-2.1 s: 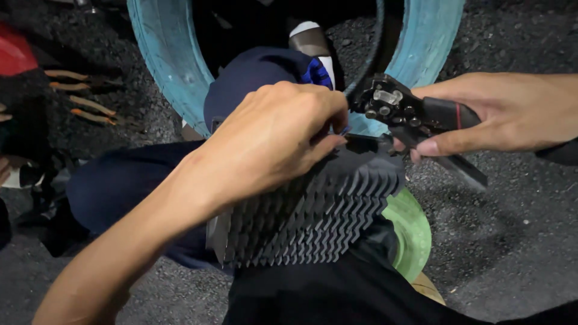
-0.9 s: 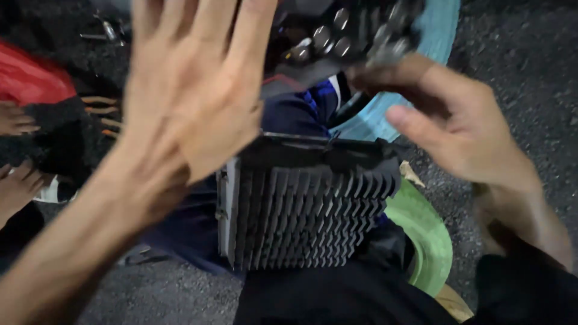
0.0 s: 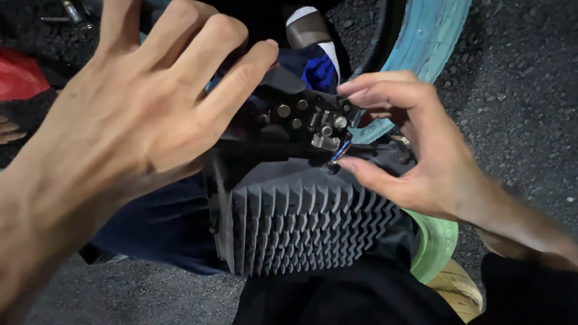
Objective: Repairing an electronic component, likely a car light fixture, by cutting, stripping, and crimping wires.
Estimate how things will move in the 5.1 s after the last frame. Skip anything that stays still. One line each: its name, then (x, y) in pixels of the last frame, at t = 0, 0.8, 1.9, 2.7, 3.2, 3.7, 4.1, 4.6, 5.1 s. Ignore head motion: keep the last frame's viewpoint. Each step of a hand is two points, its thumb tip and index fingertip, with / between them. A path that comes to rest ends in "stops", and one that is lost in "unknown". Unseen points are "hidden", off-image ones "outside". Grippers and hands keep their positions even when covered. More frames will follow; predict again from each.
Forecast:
black and red wire stripper: (266, 114) (272, 107) (285, 111) (288, 115) (289, 110) (292, 106) (284, 105) (287, 113) (300, 114)
left hand: (224, 95)/(259, 44) (222, 94)/(258, 41) (232, 106)/(278, 46) (207, 94)/(247, 59) (220, 95)/(249, 60) (219, 106)/(252, 67) (229, 94)/(250, 51) (213, 86)/(246, 53) (233, 94)/(268, 61)
right hand: (345, 168)/(365, 100) (351, 148)/(364, 134) (363, 140)/(348, 100) (365, 145)/(354, 102) (373, 142)/(358, 101) (365, 130)/(353, 101) (374, 132)/(357, 87) (377, 142)/(359, 102) (370, 131)/(363, 104)

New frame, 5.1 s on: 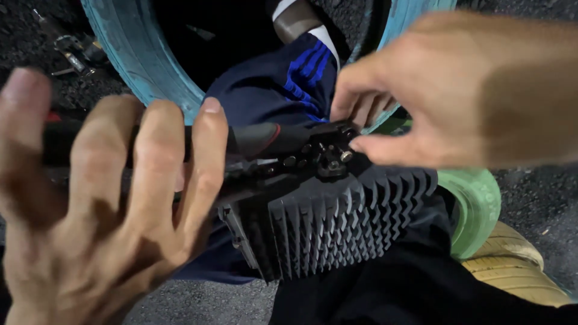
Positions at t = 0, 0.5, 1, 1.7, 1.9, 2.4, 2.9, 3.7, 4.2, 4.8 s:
black and red wire stripper: (257, 162) (253, 159) (246, 158) (241, 162) (248, 162) (246, 169) (241, 174) (244, 169) (251, 168) (253, 165)
left hand: (174, 168)/(200, 120) (173, 147)/(194, 93) (172, 155)/(189, 100) (167, 164)/(176, 107) (163, 153)/(179, 100) (166, 171)/(184, 119) (142, 166)/(165, 128) (159, 160)/(182, 133) (158, 159)/(186, 114) (159, 157)/(201, 101)
right hand: (351, 149)/(339, 112) (354, 132)/(362, 122) (363, 159)/(357, 128) (362, 171)/(355, 114) (366, 183)/(366, 164) (368, 184)/(353, 169) (389, 165)/(394, 154) (383, 155)/(382, 150) (363, 174)/(366, 155) (361, 172)/(352, 127)

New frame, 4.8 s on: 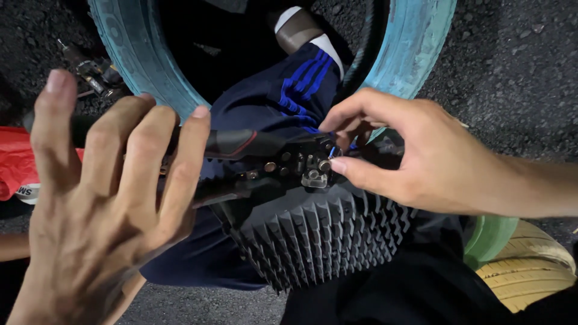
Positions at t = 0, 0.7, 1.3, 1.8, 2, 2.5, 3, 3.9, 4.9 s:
black and red wire stripper: (244, 166) (246, 169) (245, 173) (236, 177) (216, 169) (198, 170) (196, 172) (193, 179) (214, 179)
left hand: (161, 161)/(195, 111) (172, 166)/(207, 118) (185, 166)/(206, 118) (168, 177)/(187, 125) (152, 173)/(166, 124) (174, 202)/(119, 138) (162, 211)/(111, 142) (180, 193)/(118, 140) (147, 161)/(167, 130)
right hand: (340, 168)/(331, 128) (343, 167)/(344, 133) (340, 156)/(349, 133) (352, 143)/(340, 131) (350, 185)/(330, 147) (366, 124)/(352, 123) (365, 144)/(356, 139) (362, 139)/(351, 133) (320, 197)/(321, 167)

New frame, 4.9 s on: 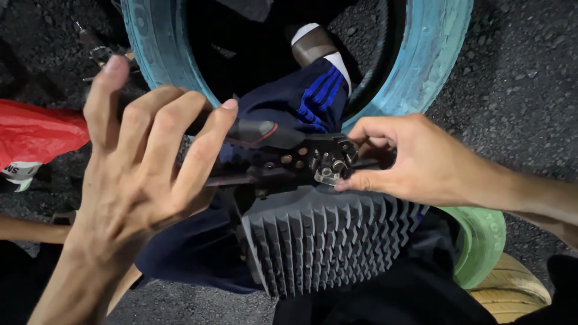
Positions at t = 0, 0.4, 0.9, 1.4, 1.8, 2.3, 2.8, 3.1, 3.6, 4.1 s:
black and red wire stripper: (257, 156) (257, 162) (257, 171) (263, 177) (266, 178) (265, 179) (267, 180) (268, 181) stops
left hand: (200, 129)/(227, 103) (197, 146)/(222, 114) (204, 171)/(225, 129) (208, 177)/(227, 138) (210, 178)/(228, 140) (208, 180)/(229, 144) (211, 180)/(230, 144) (212, 182)/(229, 145) (217, 179)/(236, 140) (213, 182)/(237, 142)
right hand: (346, 192)/(348, 165) (347, 184)/(350, 162) (347, 189)/(356, 162) (352, 193)/(351, 160) (352, 191)/(352, 169) (345, 181)/(351, 171) (347, 178)/(358, 166) (350, 181)/(353, 162) (351, 175)/(344, 145) (357, 186)/(337, 162)

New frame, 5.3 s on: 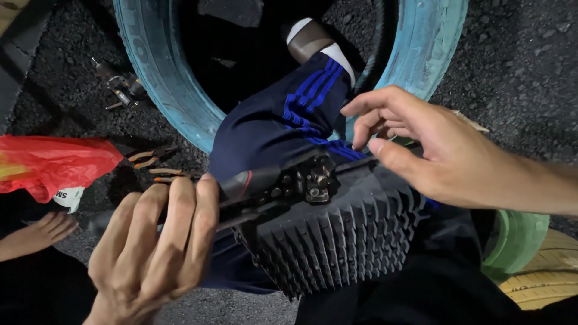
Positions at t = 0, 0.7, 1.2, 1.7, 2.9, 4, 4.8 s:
black and red wire stripper: (253, 197) (182, 168) (155, 160) (158, 173) (386, 101) (378, 98) (377, 109)
gray finned light fixture: (327, 230) (327, 230) (327, 230) (327, 230) (287, 225) (294, 218) (293, 215)
left hand: (189, 189)/(203, 173) (182, 188)/(128, 152) (169, 196)/(76, 166) (155, 214)/(78, 163) (222, 181)/(212, 157) (230, 182)/(220, 162) (218, 168)/(205, 158)
right hand: (374, 151)/(348, 117) (352, 189)/(330, 164) (354, 176)/(349, 161) (363, 158)/(356, 150) (410, 122)/(393, 124) (406, 110)/(385, 113) (391, 131)/(372, 111)

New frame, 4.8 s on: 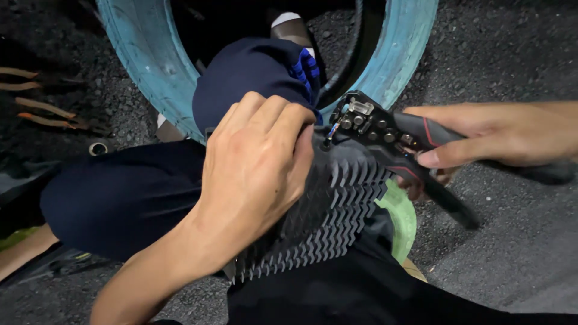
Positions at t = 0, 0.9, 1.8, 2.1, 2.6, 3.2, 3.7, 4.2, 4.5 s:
black and red wire stripper: (406, 142) (355, 134) (365, 117) (353, 143) (349, 150) (346, 157) (347, 159) (346, 162) (346, 165)
gray finned light fixture: (305, 209) (306, 215) (326, 222) stops
left hand: (311, 138)/(310, 124) (285, 150)/(272, 123) (311, 83)/(310, 97) (307, 129)/(313, 138) (324, 179)/(307, 118) (309, 188)/(305, 130) (313, 190)/(313, 124) (315, 190)/(320, 117) (314, 187)/(322, 119)
right hand: (421, 161)/(393, 142) (392, 159)/(339, 100) (396, 175)/(388, 69) (408, 152)/(379, 84) (412, 168)/(356, 108) (409, 188)/(369, 113) (407, 200)/(363, 128) (404, 193)/(360, 139) (398, 192)/(361, 141)

